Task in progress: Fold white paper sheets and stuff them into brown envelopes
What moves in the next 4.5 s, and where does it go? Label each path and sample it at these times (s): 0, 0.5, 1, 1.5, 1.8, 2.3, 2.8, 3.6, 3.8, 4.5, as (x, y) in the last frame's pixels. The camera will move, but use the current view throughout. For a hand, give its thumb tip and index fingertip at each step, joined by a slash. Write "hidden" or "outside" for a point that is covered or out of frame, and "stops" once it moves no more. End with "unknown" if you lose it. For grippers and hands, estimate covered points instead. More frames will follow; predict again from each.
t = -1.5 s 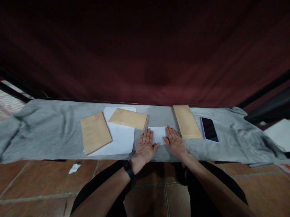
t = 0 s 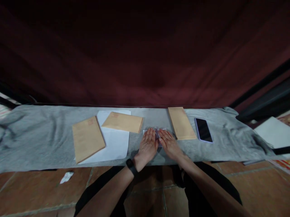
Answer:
left hand: (156, 141)/(154, 131) (154, 142)/(152, 131) (151, 146)/(148, 135) (150, 148)/(149, 137) (150, 150)/(148, 138) (147, 145)/(147, 138) (147, 144)/(147, 137) (151, 140)/(153, 132) (151, 139)/(154, 129) (148, 147)/(152, 144)
right hand: (160, 140)/(158, 132) (160, 140)/(160, 130) (161, 141)/(162, 130) (164, 143)/(164, 132) (166, 144)/(164, 133) (161, 136)/(156, 129) (166, 130)/(164, 127) (162, 136)/(157, 128) (163, 131)/(158, 131) (165, 139)/(162, 139)

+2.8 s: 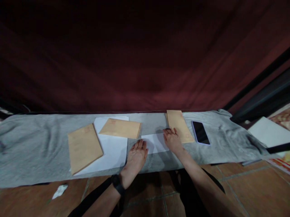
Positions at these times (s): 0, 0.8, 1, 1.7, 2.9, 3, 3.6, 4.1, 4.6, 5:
left hand: (146, 150)/(146, 143) (150, 145)/(152, 137) (150, 144)/(153, 133) (147, 153)/(151, 149) (176, 144)/(175, 136) (176, 145)/(176, 137) (174, 143)/(177, 137) (173, 144)/(173, 137) (148, 148)/(148, 138) (146, 153)/(142, 142)
right hand: (165, 134)/(162, 131) (161, 140)/(156, 133) (162, 136)/(157, 136) (164, 144)/(161, 144) (186, 134)/(186, 133) (188, 135)/(186, 133) (186, 141)/(183, 130) (181, 137)/(183, 127) (150, 147)/(149, 138) (156, 147)/(157, 136)

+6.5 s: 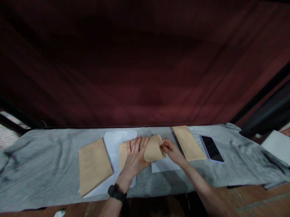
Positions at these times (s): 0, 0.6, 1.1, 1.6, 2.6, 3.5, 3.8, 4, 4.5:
folded white paper: (165, 164) (165, 164) (165, 164) (165, 164) (172, 145) (172, 153) (171, 155) (171, 157) (167, 149)
brown envelope: (141, 151) (148, 153) (150, 153) (149, 153) (133, 152) (134, 152) (136, 150) stops
left hand: (148, 159)/(147, 139) (153, 162)/(160, 145) (155, 159)/(166, 147) (152, 160)/(159, 144) (136, 161)/(139, 140) (139, 157)/(144, 139) (140, 156)/(144, 139) (139, 157)/(144, 139) (142, 157)/(145, 138)
right hand: (161, 146)/(161, 146) (163, 159)/(159, 159) (160, 155)/(156, 153) (162, 160)/(157, 156) (176, 144)/(174, 144) (174, 147)/(171, 149) unknown

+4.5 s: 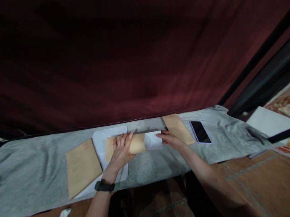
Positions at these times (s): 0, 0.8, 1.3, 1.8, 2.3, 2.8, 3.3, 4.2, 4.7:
brown envelope: (126, 145) (133, 146) (134, 145) (138, 139) (139, 134) (146, 137) stops
left hand: (133, 151)/(132, 133) (140, 152)/(138, 133) (141, 152)/(140, 133) (141, 150)/(141, 133) (150, 146)/(148, 146) (147, 151)/(144, 150) (139, 146)/(140, 144) (149, 153)/(150, 144) (145, 154)/(147, 148)
right hand: (156, 137)/(156, 136) (150, 144)/(150, 146) (152, 144)/(151, 142) (154, 141)/(153, 140) (153, 141)/(153, 140) (159, 138)/(158, 136) (150, 153)/(147, 144) (156, 157)/(149, 149) (154, 155)/(148, 149)

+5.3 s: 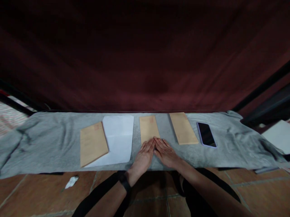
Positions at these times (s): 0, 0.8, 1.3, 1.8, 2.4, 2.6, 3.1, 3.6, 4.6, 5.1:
brown envelope: (150, 131) (149, 132) (149, 132) (149, 131) (154, 126) (156, 127) (183, 124) (184, 126) stops
white paper sheet: (116, 139) (116, 139) (116, 139) (116, 139) (116, 139) (116, 139) (116, 139) (116, 139) (115, 139) (144, 139)
left hand: (151, 151)/(155, 141) (153, 157)/(150, 143) (148, 153)/(147, 143) (147, 144)/(142, 132) (156, 139)/(155, 137) (158, 140)/(156, 139) (157, 141)/(155, 141) (151, 142)/(152, 143) (127, 144)/(128, 144) (160, 148)/(161, 145)
right hand: (155, 152)/(153, 141) (153, 158)/(150, 146) (155, 157)/(154, 144) (150, 153)/(153, 141) (162, 139)/(159, 141) (162, 141)/(160, 142) (182, 133)/(183, 135) (189, 137)/(186, 138) (160, 146)/(159, 146) (157, 139)/(156, 138)

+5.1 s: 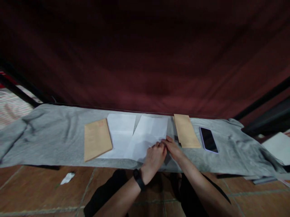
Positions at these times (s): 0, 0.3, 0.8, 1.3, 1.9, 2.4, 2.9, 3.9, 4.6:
white paper sheet: (149, 138) (153, 141) (153, 141) (153, 142) (153, 140) (153, 137) stops
left hand: (164, 148)/(164, 147) (148, 140)/(146, 133) (156, 145)/(157, 138) (150, 143)/(150, 136) (159, 147)/(156, 138) (160, 152)/(158, 142) (153, 150)/(155, 140) (148, 150)/(148, 138) (145, 154)/(144, 142)
right hand: (161, 140)/(160, 139) (165, 139)/(163, 137) (157, 143)/(155, 135) (166, 137)/(167, 131) (169, 136)/(168, 130) (168, 134)/(167, 128) (151, 144)/(149, 136) (164, 151)/(167, 140) (167, 164)/(167, 150)

